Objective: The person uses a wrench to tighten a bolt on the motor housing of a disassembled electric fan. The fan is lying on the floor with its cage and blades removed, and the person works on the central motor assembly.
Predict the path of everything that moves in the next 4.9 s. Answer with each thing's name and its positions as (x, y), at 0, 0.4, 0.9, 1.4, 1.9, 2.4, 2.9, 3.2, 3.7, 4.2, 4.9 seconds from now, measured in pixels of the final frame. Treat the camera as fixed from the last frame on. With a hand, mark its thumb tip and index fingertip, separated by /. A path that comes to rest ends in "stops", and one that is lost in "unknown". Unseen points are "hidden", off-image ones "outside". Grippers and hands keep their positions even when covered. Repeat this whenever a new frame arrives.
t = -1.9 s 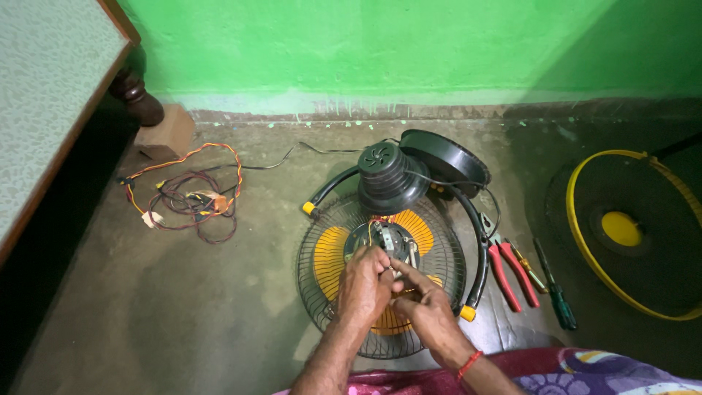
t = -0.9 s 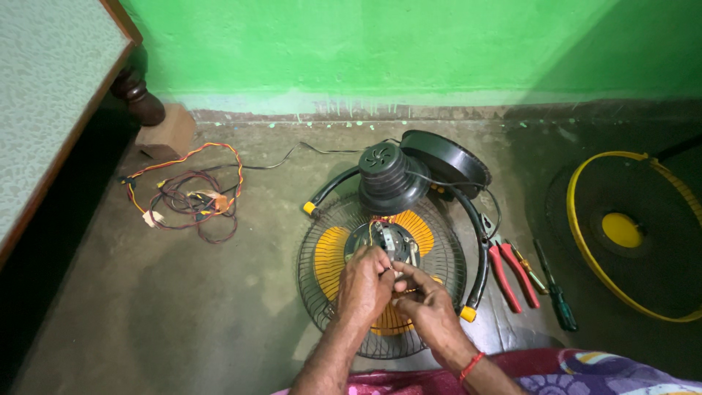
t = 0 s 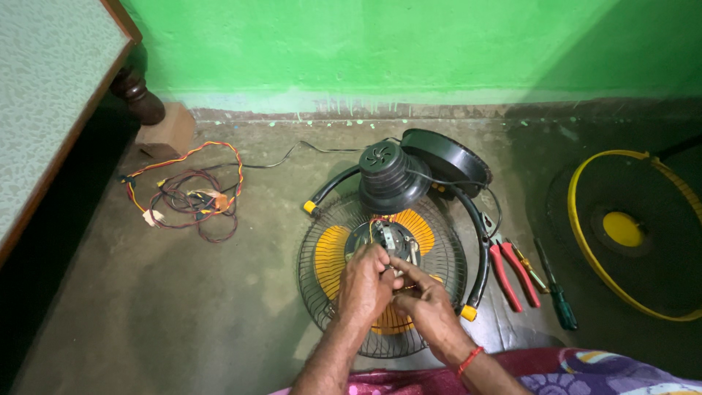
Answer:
left hand: (389, 273)/(384, 264) (388, 271)/(385, 265) (381, 269)/(384, 257) (369, 272)/(386, 238) (377, 278)/(389, 242) (377, 279)/(392, 244) (379, 277)/(392, 242) (374, 279)/(391, 242) (375, 275)/(390, 241) (370, 280)/(392, 242) (375, 272)/(391, 244)
right hand: (396, 305)/(391, 261) (396, 301)/(394, 266) (403, 277)/(405, 264) (392, 274)/(399, 264) (392, 269)/(399, 264) (393, 269)/(399, 263) (402, 271)/(399, 259) (396, 266)/(400, 262) (395, 270)/(398, 264) (415, 273)/(412, 261) (413, 292)/(428, 298)

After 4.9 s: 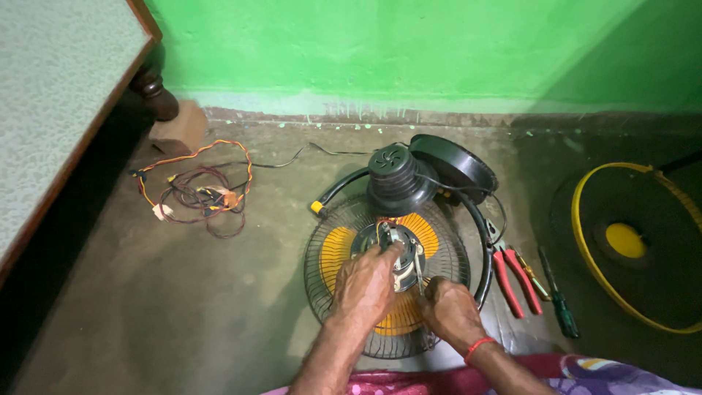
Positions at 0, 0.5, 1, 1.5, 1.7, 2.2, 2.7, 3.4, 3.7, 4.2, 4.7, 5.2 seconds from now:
silver ring wrench: (423, 290) (434, 284) (424, 291) (409, 290) (404, 288) (409, 291) (423, 292) (464, 264) (459, 266) (444, 286) (395, 316) (368, 304)
left hand: (382, 272)/(399, 245) (392, 261)/(395, 236) (390, 265)/(397, 239) (393, 285)/(396, 238) (394, 277)/(396, 238) (395, 278)/(399, 238) (396, 276)/(400, 235) (392, 275)/(404, 240) (389, 275)/(402, 240) (387, 269)/(401, 238) (359, 252)/(367, 246) (375, 275)/(363, 256)
right hand: (418, 294)/(432, 301) (434, 288)/(429, 291) (424, 297)/(419, 295) (410, 291)/(404, 292) (405, 290)/(397, 291) (408, 289)/(402, 293) (421, 293)/(415, 297) (471, 265)/(463, 252) (453, 263)/(444, 251) (438, 284)/(430, 280) (392, 305)/(382, 303) (369, 290)/(364, 292)

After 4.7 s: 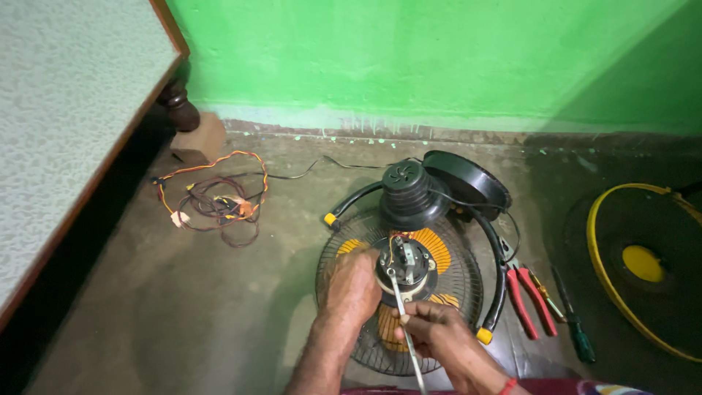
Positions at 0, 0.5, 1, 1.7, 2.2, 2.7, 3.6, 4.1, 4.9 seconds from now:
silver ring wrench: (407, 331) (379, 319) (368, 328) (408, 319) (406, 320) (369, 323) (404, 322) (366, 328) (383, 329)
left hand: (372, 266)/(380, 260) (387, 290)/(376, 269) (377, 277)/(398, 245) (373, 277)/(398, 238) (373, 278)/(388, 240) (377, 276)/(386, 240) (386, 275)/(390, 248) (380, 283)/(385, 244) (385, 292)/(385, 247)
right hand: (404, 320)/(393, 318) (381, 304)/(376, 306) (379, 307)/(366, 300) (397, 302)/(394, 307) (398, 304)/(396, 309) (376, 301)/(364, 302) (398, 303)/(395, 310) (375, 304)/(366, 303) (382, 306)/(378, 311)

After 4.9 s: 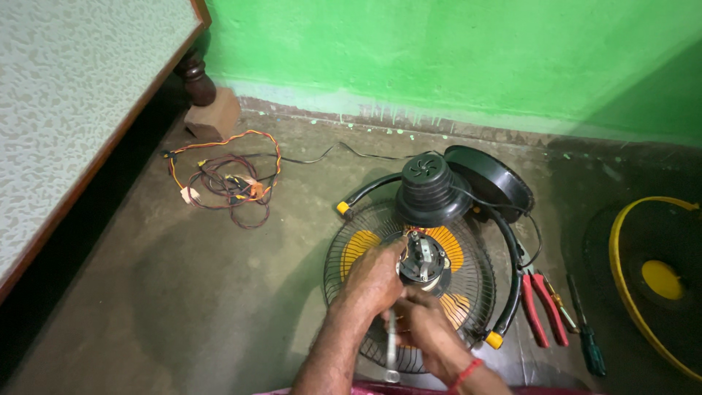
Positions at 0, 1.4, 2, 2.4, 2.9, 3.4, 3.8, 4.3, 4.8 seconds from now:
silver ring wrench: (393, 323) (422, 315) (392, 320) (387, 320) (434, 308) (393, 321) (385, 319) (428, 310) (400, 319)
left hand: (399, 285)/(402, 240) (398, 270)/(405, 239) (400, 278)/(405, 238) (398, 273)/(407, 243) (391, 270)/(407, 247) (402, 280)/(408, 249) (392, 271)/(407, 245) (397, 268)/(408, 250) (406, 286)/(406, 255)
right hand: (394, 299)/(389, 304) (409, 294)/(403, 301) (393, 294)/(384, 298) (394, 293)/(384, 293) (424, 291)/(419, 296) (393, 296)/(389, 302) (393, 296)/(383, 297) (421, 291)/(416, 297) (398, 297)/(393, 302)

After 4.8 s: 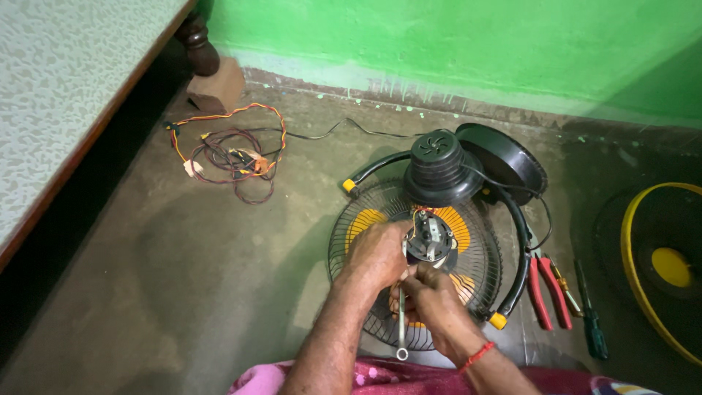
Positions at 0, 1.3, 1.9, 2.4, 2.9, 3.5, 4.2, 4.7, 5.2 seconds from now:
silver ring wrench: (403, 298) (420, 296) (393, 297) (428, 292) (392, 297) (434, 286) (391, 297) (419, 295) (418, 296)
left hand: (411, 266)/(412, 235) (407, 246)/(411, 234) (404, 261)/(412, 228) (403, 246)/(415, 228) (401, 257)/(414, 228) (401, 248)/(414, 226) (401, 257)/(411, 233) (404, 250)/(413, 227) (410, 251)/(413, 233)
right hand: (401, 277)/(396, 282) (414, 277)/(409, 283) (399, 271)/(390, 276) (420, 272)/(413, 277) (397, 272)/(386, 277) (426, 272)/(420, 276) (399, 275)/(387, 279) (412, 275)/(404, 280) (412, 276)/(405, 281)

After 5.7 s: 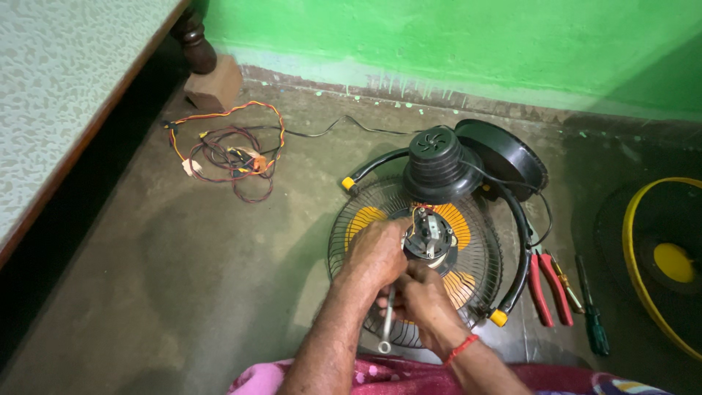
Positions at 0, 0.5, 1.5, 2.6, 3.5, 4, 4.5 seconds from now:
silver ring wrench: (393, 294) (435, 288) (439, 282) (440, 279) (461, 297) (441, 281) (428, 281)
left hand: (398, 249)/(413, 223) (398, 244)/(414, 224) (398, 243)/(414, 221) (398, 242)/(405, 220) (394, 233)/(401, 226) (396, 233)/(403, 224) (395, 240)/(404, 226)
right hand: (396, 269)/(386, 274) (428, 271)/(420, 275) (431, 272)/(425, 274) (434, 270)/(430, 276) (460, 280)/(455, 280) (445, 271)/(449, 276) (423, 264)/(419, 240)

